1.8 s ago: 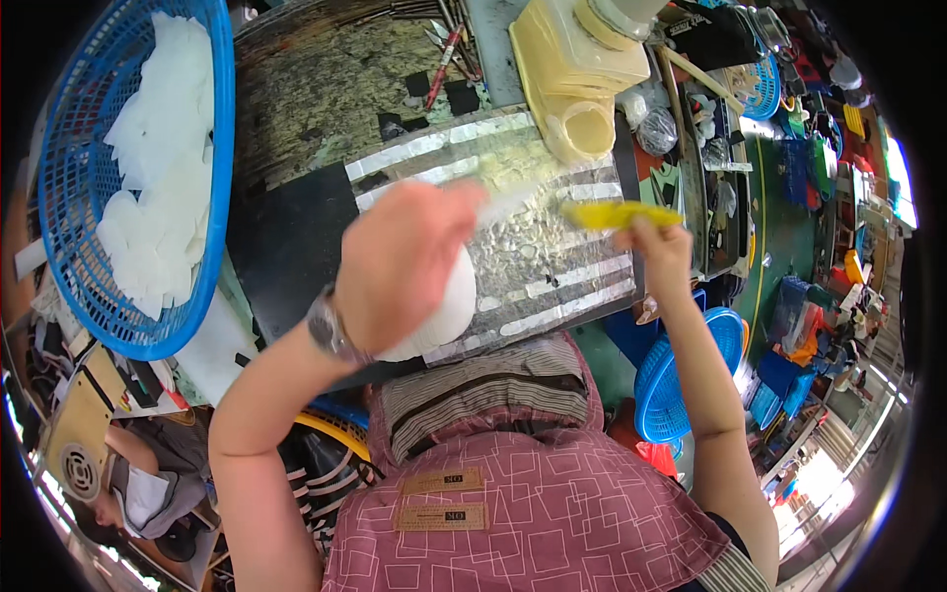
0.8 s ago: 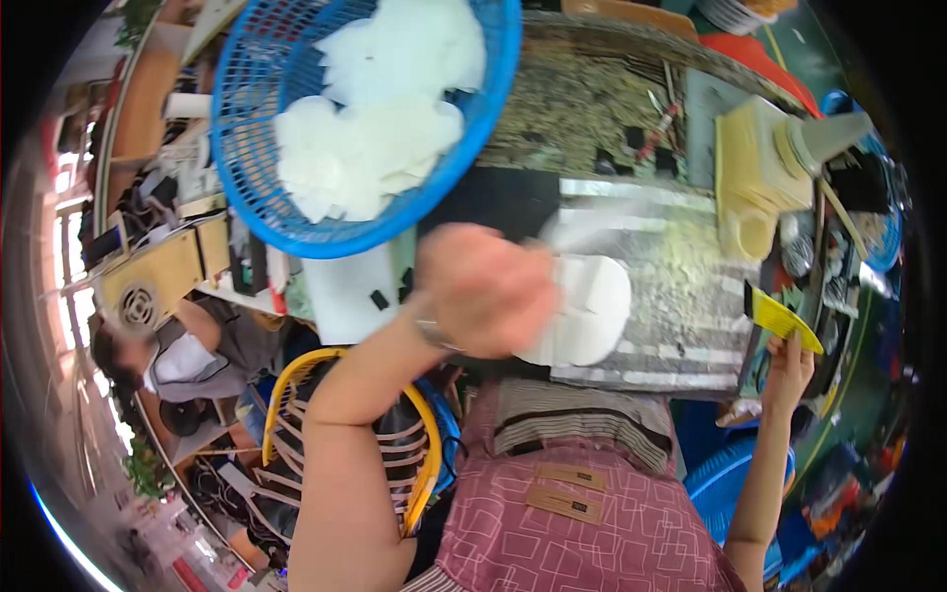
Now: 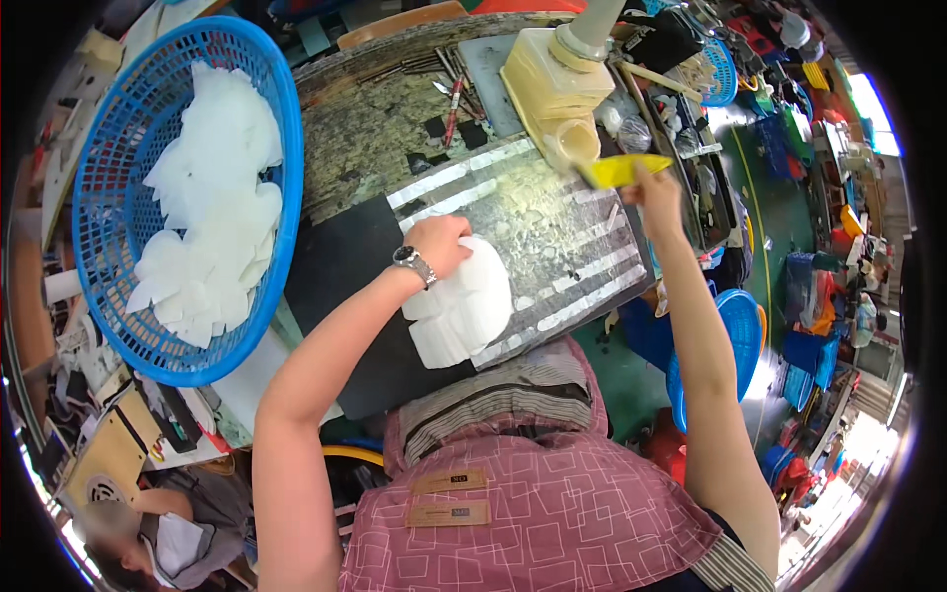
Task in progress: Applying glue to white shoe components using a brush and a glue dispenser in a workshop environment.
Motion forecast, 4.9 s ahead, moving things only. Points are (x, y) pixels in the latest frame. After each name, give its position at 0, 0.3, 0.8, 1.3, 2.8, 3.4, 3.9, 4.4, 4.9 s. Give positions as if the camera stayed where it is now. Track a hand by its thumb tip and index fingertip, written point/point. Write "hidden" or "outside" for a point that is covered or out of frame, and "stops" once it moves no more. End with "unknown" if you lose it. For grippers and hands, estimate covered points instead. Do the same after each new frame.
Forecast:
yellow glue brush: (621, 170) (588, 208) (541, 211) (552, 304) (617, 142) (587, 203) (538, 200) (597, 144) (569, 262)
white half-round shoe piece: (488, 284) (494, 263) (506, 255) (512, 252) hidden hidden hidden hidden hidden
white half-round shoe piece: hidden hidden hidden hidden (504, 263) (504, 248) (507, 253) (560, 212) (536, 242)
left hand: (470, 249)/(464, 227) (482, 215)/(479, 206) (470, 210)/(475, 203) (484, 206)/(492, 178) (331, 254)/(313, 224) (470, 203)/(467, 204) (472, 204)/(467, 204) (550, 292)/(569, 286) (540, 314)/(545, 313)
right hand: (629, 162)/(622, 166) (608, 206)/(595, 203) (554, 229)/(547, 219) (569, 293)/(562, 285) (624, 145)/(618, 138) (597, 201)/(587, 201) (548, 227)/(537, 217) (615, 149)/(610, 144) (578, 245)/(569, 240)

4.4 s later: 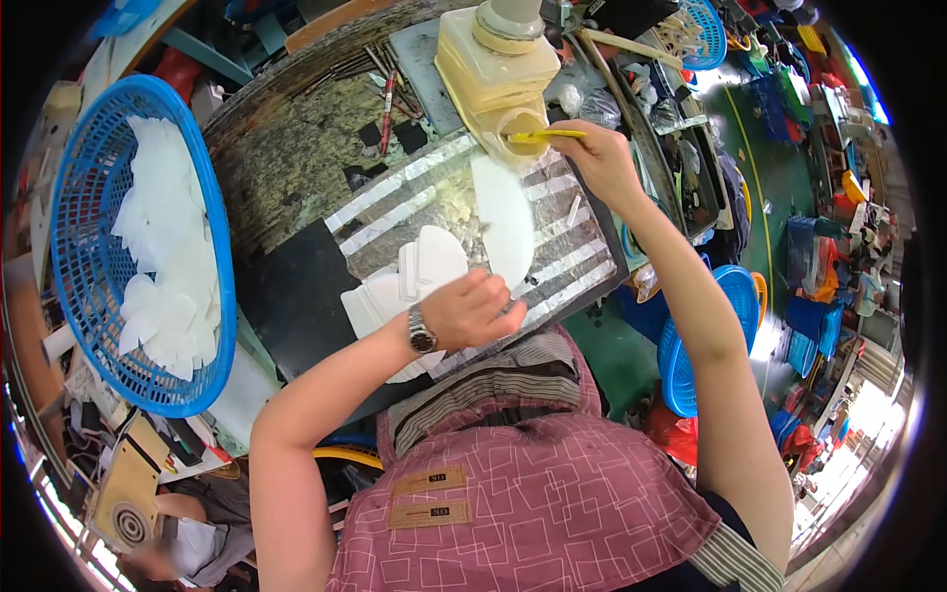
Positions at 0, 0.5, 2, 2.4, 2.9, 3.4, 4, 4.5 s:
yellow glue brush: (546, 135) (525, 267) (486, 235) (472, 223) (546, 140) (509, 241) (590, 199) (581, 138)
white half-round shoe piece: (505, 219) (492, 244) hidden hidden hidden hidden hidden hidden
white half-round shoe piece: hidden hidden (449, 271) (451, 273) (485, 247) (486, 250) hidden hidden
left hand: (496, 310)/(514, 304) (498, 321)/(503, 320) (421, 222)/(421, 219) (405, 231)/(414, 221) (488, 313)/(511, 298) (497, 327)/(500, 323) (189, 338)/(178, 343) (425, 241)/(423, 222)
right hand: (566, 139)/(563, 132) (533, 248)/(524, 242) (499, 243)/(488, 236) (491, 241)/(477, 232) (571, 142)/(567, 138) (524, 229)/(515, 223) (612, 193)/(602, 193) (586, 137)/(580, 140)

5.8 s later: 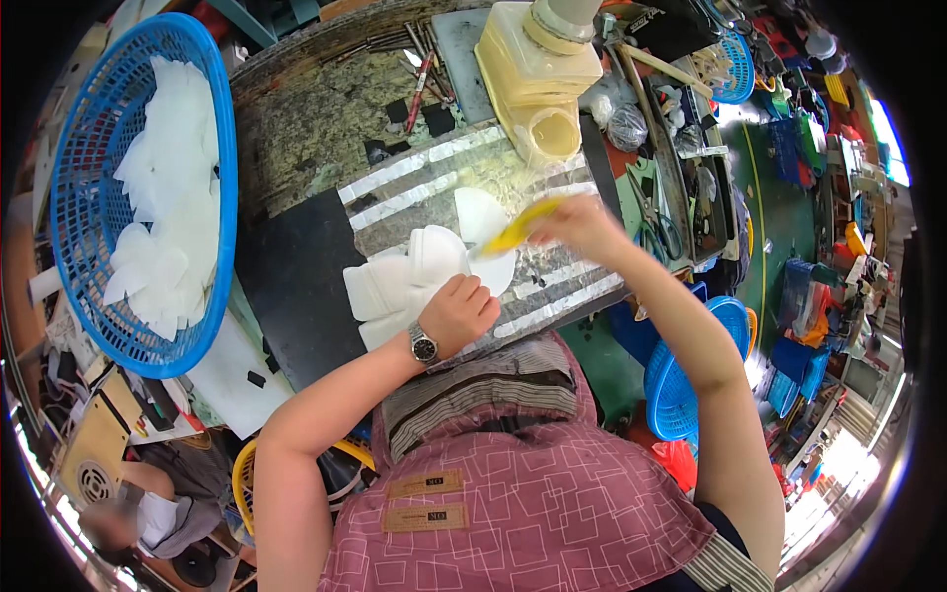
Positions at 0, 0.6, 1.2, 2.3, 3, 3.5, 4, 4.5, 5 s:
yellow glue brush: (518, 229) (574, 242) (581, 138) (604, 198) (514, 275) (593, 163) (527, 232) (487, 297) (585, 136)
white half-round shoe piece: (487, 237) (463, 232) hidden hidden hidden hidden hidden hidden hidden
white half-round shoe piece: hidden hidden (446, 283) (473, 184) (469, 218) hidden hidden hidden hidden
white half-round shoe piece: hidden hidden hidden hidden hidden (439, 286) (450, 285) (445, 283) (470, 244)
left hand: (481, 311)/(488, 303) (468, 300)/(469, 300) (354, 271)/(346, 250) (445, 249)/(442, 244) (460, 293)/(463, 287) (147, 310)/(113, 307) (424, 233)/(423, 228) (424, 233)/(419, 230) (485, 319)/(510, 306)
right hand: (541, 206)/(533, 199) (596, 236)/(588, 238) (598, 142)/(593, 136) (614, 210)/(601, 207) (535, 266)/(526, 255) (616, 166)/(607, 157) (542, 233)/(532, 228) (509, 306)/(494, 295) (593, 144)/(585, 141)

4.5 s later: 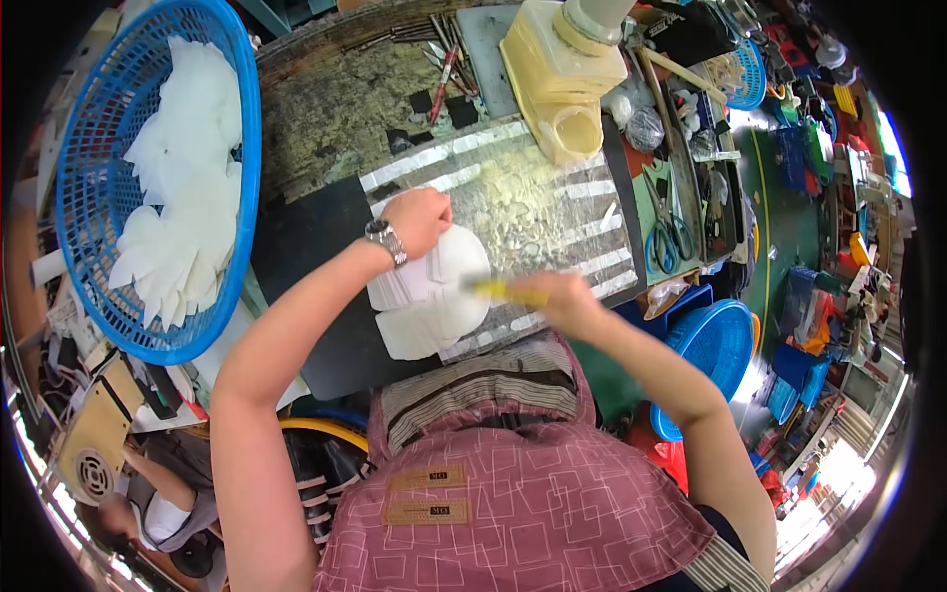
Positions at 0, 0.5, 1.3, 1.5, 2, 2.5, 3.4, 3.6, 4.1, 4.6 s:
yellow glue brush: (506, 290) (608, 136) (625, 199) (627, 199) (621, 138) (479, 305) (530, 228) (546, 193) (635, 190) (626, 146)
white half-round shoe piece: (465, 275) (491, 237) (483, 209) hidden hidden hidden hidden hidden hidden hidden
white half-round shoe piece: hidden hidden hidden (454, 279) (454, 279) (457, 273) (513, 235) (508, 235) hidden hidden
left hand: (444, 224)/(440, 221) (504, 311)/(530, 299) (453, 268)/(462, 258) (154, 247)/(144, 239) (426, 240)/(424, 217) (423, 230)/(426, 217) (500, 311)/(504, 311) (496, 313)/(499, 313) (140, 226)/(131, 227) (435, 243)/(433, 221)
right hand: (527, 299)/(514, 288) (615, 144)/(607, 140) (636, 207)/(626, 207) (648, 198)/(637, 196) (634, 140)/(626, 139) (498, 290)/(486, 283) (541, 237)/(528, 230) (558, 222)/(548, 213) (657, 194)/(646, 185) (631, 146)/(623, 148)

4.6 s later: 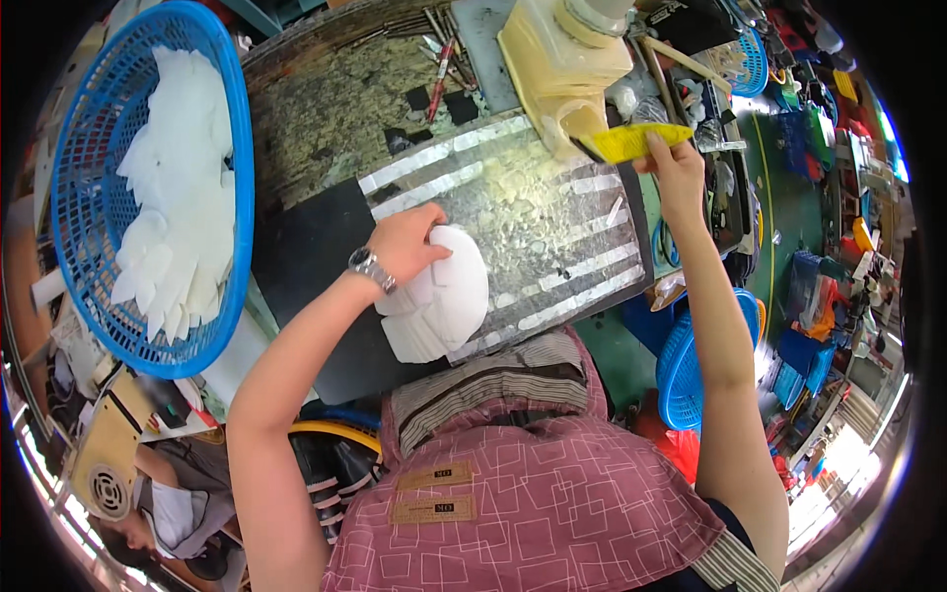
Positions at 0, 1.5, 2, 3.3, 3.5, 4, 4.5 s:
yellow glue brush: (633, 142) (536, 209) (669, 186) (530, 208) (544, 230) (591, 206) (532, 208)
white half-round shoe piece: (463, 281) (523, 248) (516, 226) hidden hidden hidden hidden
white half-round shoe piece: hidden hidden hidden (499, 254) (497, 252) (509, 230) (501, 232)
left hand: (441, 245)/(438, 222) (516, 316)/(529, 313) (437, 322)/(448, 320) (467, 195)/(471, 180) (465, 196)/(473, 180) (500, 303)/(516, 300) (496, 310)/(501, 309)
right hand: (638, 142)/(630, 143) (556, 222)/(542, 211) (682, 196)/(671, 190) (540, 237)/(528, 223) (549, 248)/(533, 234) (594, 222)/(583, 216) (560, 235)/(544, 223)

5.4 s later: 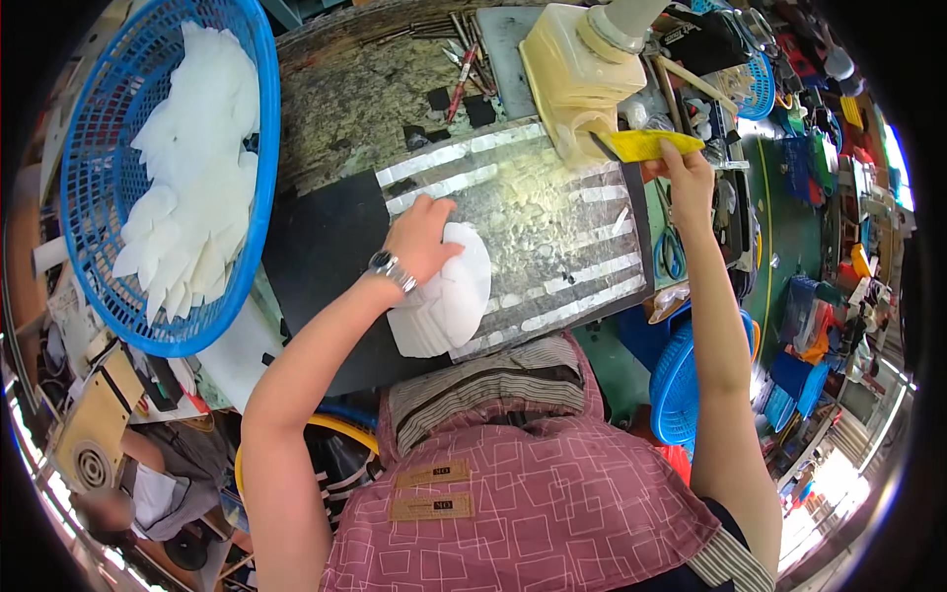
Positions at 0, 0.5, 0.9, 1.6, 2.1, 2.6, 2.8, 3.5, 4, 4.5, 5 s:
yellow glue brush: (647, 145) (478, 295) (530, 300) (557, 210) (623, 196) (643, 150) (640, 166) (519, 205) (591, 220) (560, 221) (648, 156)
white half-round shoe piece: (468, 278) (466, 272) (487, 243) (510, 238) (175, 248) hidden hidden hidden hidden hidden hidden
white half-round shoe piece: hidden hidden hidden hidden hidden (454, 292) (476, 246) (478, 256) (527, 230) (524, 233) (288, 158)
stack of white shoe pieces: (419, 290) (419, 290) (419, 290) (419, 290) (419, 290) (438, 304) (454, 267) (457, 257) stops
left hand: (451, 239)/(445, 210) (453, 218)/(455, 216) (466, 215)/(471, 206) (496, 312)/(499, 313) (212, 280)/(202, 269) (429, 271)/(418, 247) (462, 214)/(450, 210) (448, 198)/(457, 193) (516, 304)/(524, 301) (516, 313)/(519, 311) (281, 266)/(283, 280)
right hand: (659, 145)/(651, 145) (505, 295)/(491, 289) (552, 301)/(543, 291) (573, 238)/(564, 227) (645, 200)/(634, 194) (657, 154)/(649, 154) (657, 168)/(647, 165) (531, 233)/(521, 222) (598, 239)/(588, 229) (581, 240)/(571, 230) (665, 166)/(655, 160)

